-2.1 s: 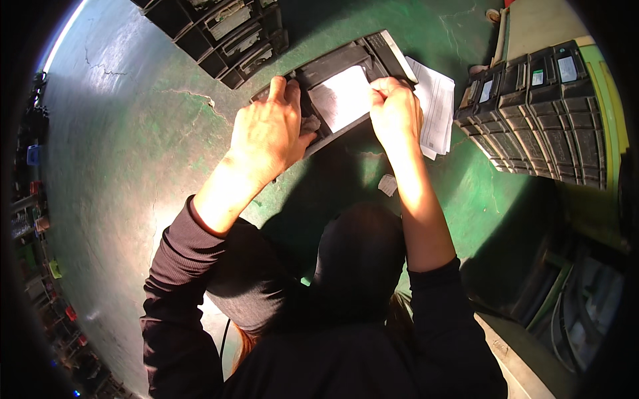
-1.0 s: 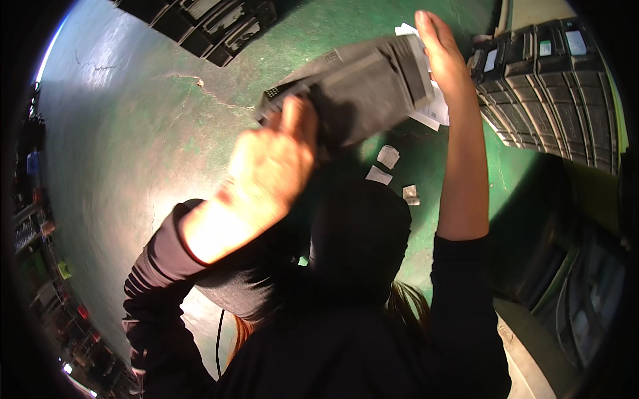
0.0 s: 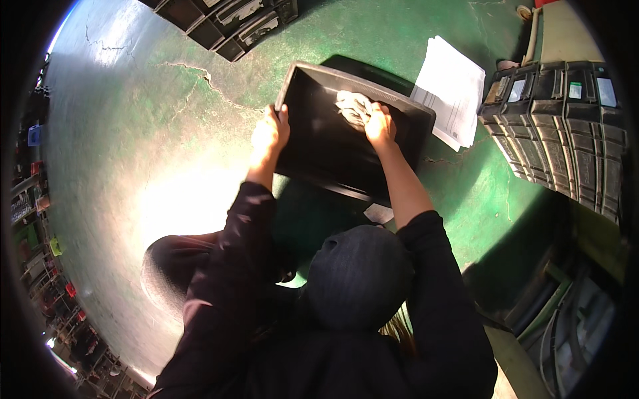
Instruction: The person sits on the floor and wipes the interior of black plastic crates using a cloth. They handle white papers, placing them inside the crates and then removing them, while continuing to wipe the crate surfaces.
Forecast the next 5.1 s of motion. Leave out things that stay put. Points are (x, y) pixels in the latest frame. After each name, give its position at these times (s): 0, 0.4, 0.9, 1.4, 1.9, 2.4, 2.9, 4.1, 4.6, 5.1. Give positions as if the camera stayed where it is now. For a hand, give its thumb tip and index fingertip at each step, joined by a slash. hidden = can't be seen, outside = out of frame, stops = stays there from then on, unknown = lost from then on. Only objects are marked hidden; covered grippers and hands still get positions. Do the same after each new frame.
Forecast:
black plastic crate: (351, 135) (350, 137) (357, 122) (359, 116) (355, 98) (355, 102) (362, 109) (358, 115) (362, 129) (359, 131)
grey wiping cloth: (354, 110) (366, 117) (332, 98) (321, 107) hidden hidden hidden hidden hidden (343, 105)
left hand: (283, 106)/(268, 106) (287, 106)/(275, 112) (286, 109)/(277, 108) (281, 121)/(268, 111) (292, 112)/(278, 105) (289, 114)/(275, 109) (294, 112)/(281, 108) (288, 116)/(275, 114) (292, 112)/(282, 109) (290, 110)/(280, 101)
right hand: (363, 111)/(367, 104) (405, 121)/(404, 115) (324, 121)/(316, 104) (300, 119)/(301, 112) (348, 133)/(344, 129) (319, 106)/(321, 103) (378, 132)/(374, 124) (303, 143)/(299, 135) (390, 130)/(392, 123) (346, 113)/(349, 103)

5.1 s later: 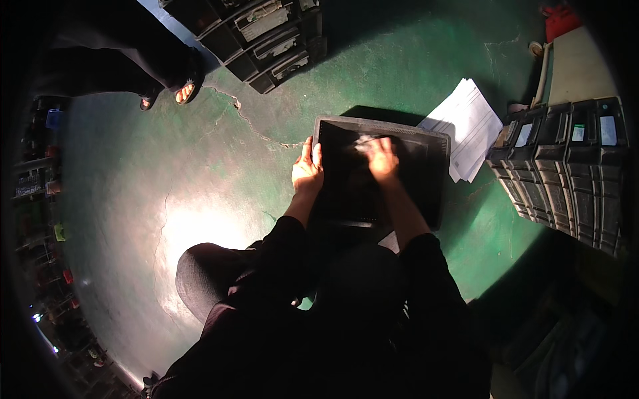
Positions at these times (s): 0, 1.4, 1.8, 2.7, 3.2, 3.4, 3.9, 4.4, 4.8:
grey wiping cloth: (367, 146) (371, 181) (320, 183) (324, 201) (301, 208) (284, 216) (307, 197) (298, 205) (290, 217)
white paper sheet: hidden hidden hidden (478, 130) (478, 130) (478, 130) (479, 128) (502, 129) (381, 159)
white paper sheet: (465, 128) (465, 128) (460, 128) (519, 157) (509, 163) (467, 136) stops
left hand: (318, 147)/(310, 136) (379, 155)/(378, 149) (350, 170)/(337, 157) (337, 183)/(337, 162) (309, 193)/(307, 162) (287, 195)/(283, 163) (313, 186)/(307, 156) (306, 197)/(309, 161) (298, 211)/(302, 171)
right hand: (369, 154)/(373, 144) (457, 165)/(453, 165) (456, 170)/(461, 178) (529, 175)/(530, 181) (466, 177)/(468, 174) (465, 166)/(472, 177) (494, 153)/(496, 154) (478, 166)/(477, 161) (398, 215)/(400, 211)

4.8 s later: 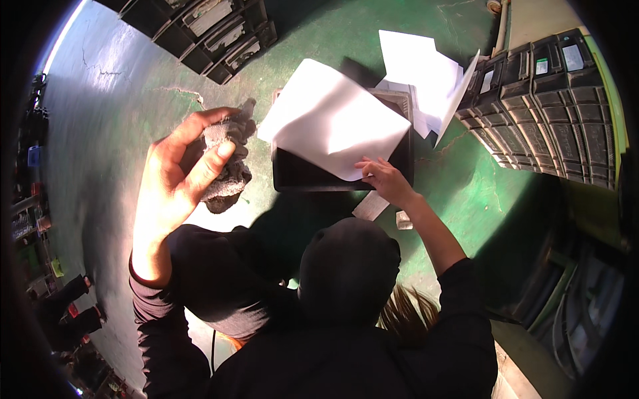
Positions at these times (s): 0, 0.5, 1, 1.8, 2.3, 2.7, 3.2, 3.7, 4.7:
black plastic crate: (342, 142) (342, 142) (342, 142) (313, 132) (177, 152) (159, 99) stops
black plastic crate: (589, 108) (589, 108) (589, 108) (589, 108) (589, 108) (589, 108) (604, 113) hidden (311, 78)
grey wiping cloth: (226, 160) (225, 169) (212, 171) (264, 177) (206, 153) (183, 100) (291, 92) (301, 105) (264, 137)
white paper sheet: (334, 120) (333, 133) (334, 141) (308, 124) (190, 143) (166, 93) stops
left hand: (229, 149)/(234, 118) (230, 149)/(232, 117) (215, 159)/(215, 124) (282, 197)/(278, 146) (221, 185)/(203, 139) (195, 101)/(185, 85) (296, 85)/(294, 74) (279, 55)/(291, 81) (292, 84)/(277, 83)
right hand: (365, 173)/(365, 169) (376, 173)/(381, 163) (326, 176)/(316, 140) (383, 149)/(392, 142) (217, 148)/(224, 150) (204, 115)/(211, 117) unknown

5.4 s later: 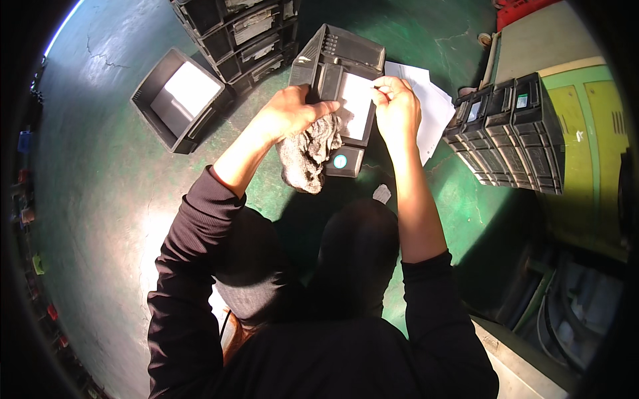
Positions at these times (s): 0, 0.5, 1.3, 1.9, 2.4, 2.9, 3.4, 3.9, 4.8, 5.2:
black plastic crate: (337, 100) (343, 106) (355, 111) (331, 117) (335, 117) (331, 103) (328, 94) (324, 85) (360, 136) (328, 155)
grey wiping cloth: (310, 150) (315, 161) (319, 161) (292, 148) (292, 146) (286, 129) (290, 119) (288, 113) (310, 160) (255, 149)
left hand: (335, 106)/(315, 103) (345, 117)/(321, 110) (351, 115)/(320, 109) (322, 103)/(307, 102) (316, 105)/(309, 98) (317, 82)/(299, 81) (299, 72)/(309, 69) (298, 65)/(302, 69) (343, 143)/(335, 127) (269, 191)/(277, 187)
right hand: (375, 91)/(377, 86) (387, 96)/(390, 96) (390, 108)/(391, 106) (398, 172)/(398, 171) (377, 201)/(393, 192) (365, 128)/(358, 116) (359, 112)/(352, 102) (354, 103)/(343, 92) (386, 198)/(387, 197) (395, 192)/(396, 187)

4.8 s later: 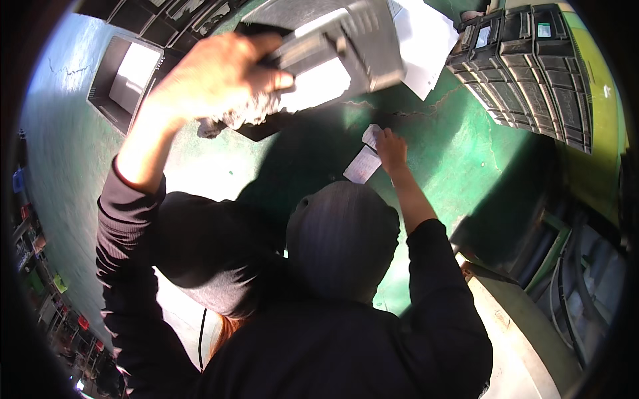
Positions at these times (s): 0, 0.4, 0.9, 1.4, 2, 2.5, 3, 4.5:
black plastic crate: (315, 65) (294, 97) (262, 125) (273, 115) (281, 114) (281, 119) (285, 116) (286, 69)
grey wiping cloth: (240, 115) (202, 111) (180, 156) (176, 149) (187, 141) (178, 170) (167, 189) (101, 44)
white paper sheet: hidden (293, 101) (251, 123) (285, 106) (279, 119) (361, 36) (404, 36) (404, 36)
left hand: (282, 80)/(272, 61) (229, 155)/(237, 148) (198, 169)/(211, 159) (192, 155)/(207, 142) (201, 148)/(218, 131) (182, 164)/(164, 135) (151, 177)/(153, 169) unknown
right hand: (381, 139)/(382, 137) (391, 132)/(393, 125) (331, 166)/(326, 126) (350, 142)/(353, 105) (307, 81)/(300, 69) (407, 62)/(417, 51) (328, 168)/(332, 147) (330, 112)/(340, 95)

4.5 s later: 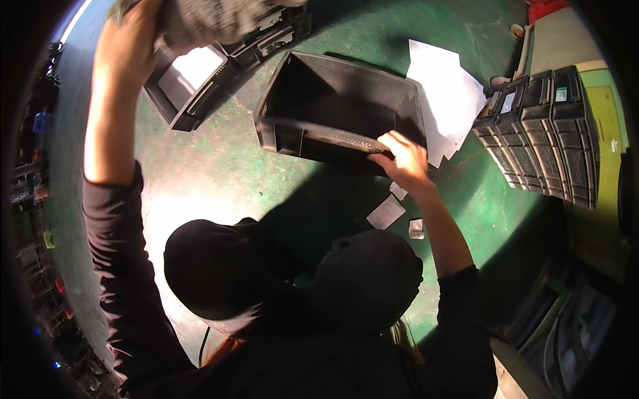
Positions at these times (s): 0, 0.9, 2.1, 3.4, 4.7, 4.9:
black plastic crate: (341, 110) (355, 129) (361, 130) (368, 123) (368, 136) (366, 136)
grey wiping cloth: (205, 20) (328, 103) hidden (292, 139) (353, 172) (302, 167)
left hand: outside (290, 101)/(279, 85) (296, 95)/(289, 83) (293, 102)/(300, 98) (308, 98)/(302, 89) (308, 97)/(301, 88)
right hand: (374, 156)/(385, 143) (330, 125)/(324, 106) (318, 165)/(312, 159) (298, 158)/(293, 148) (352, 185)/(356, 173) (305, 172)/(308, 162)

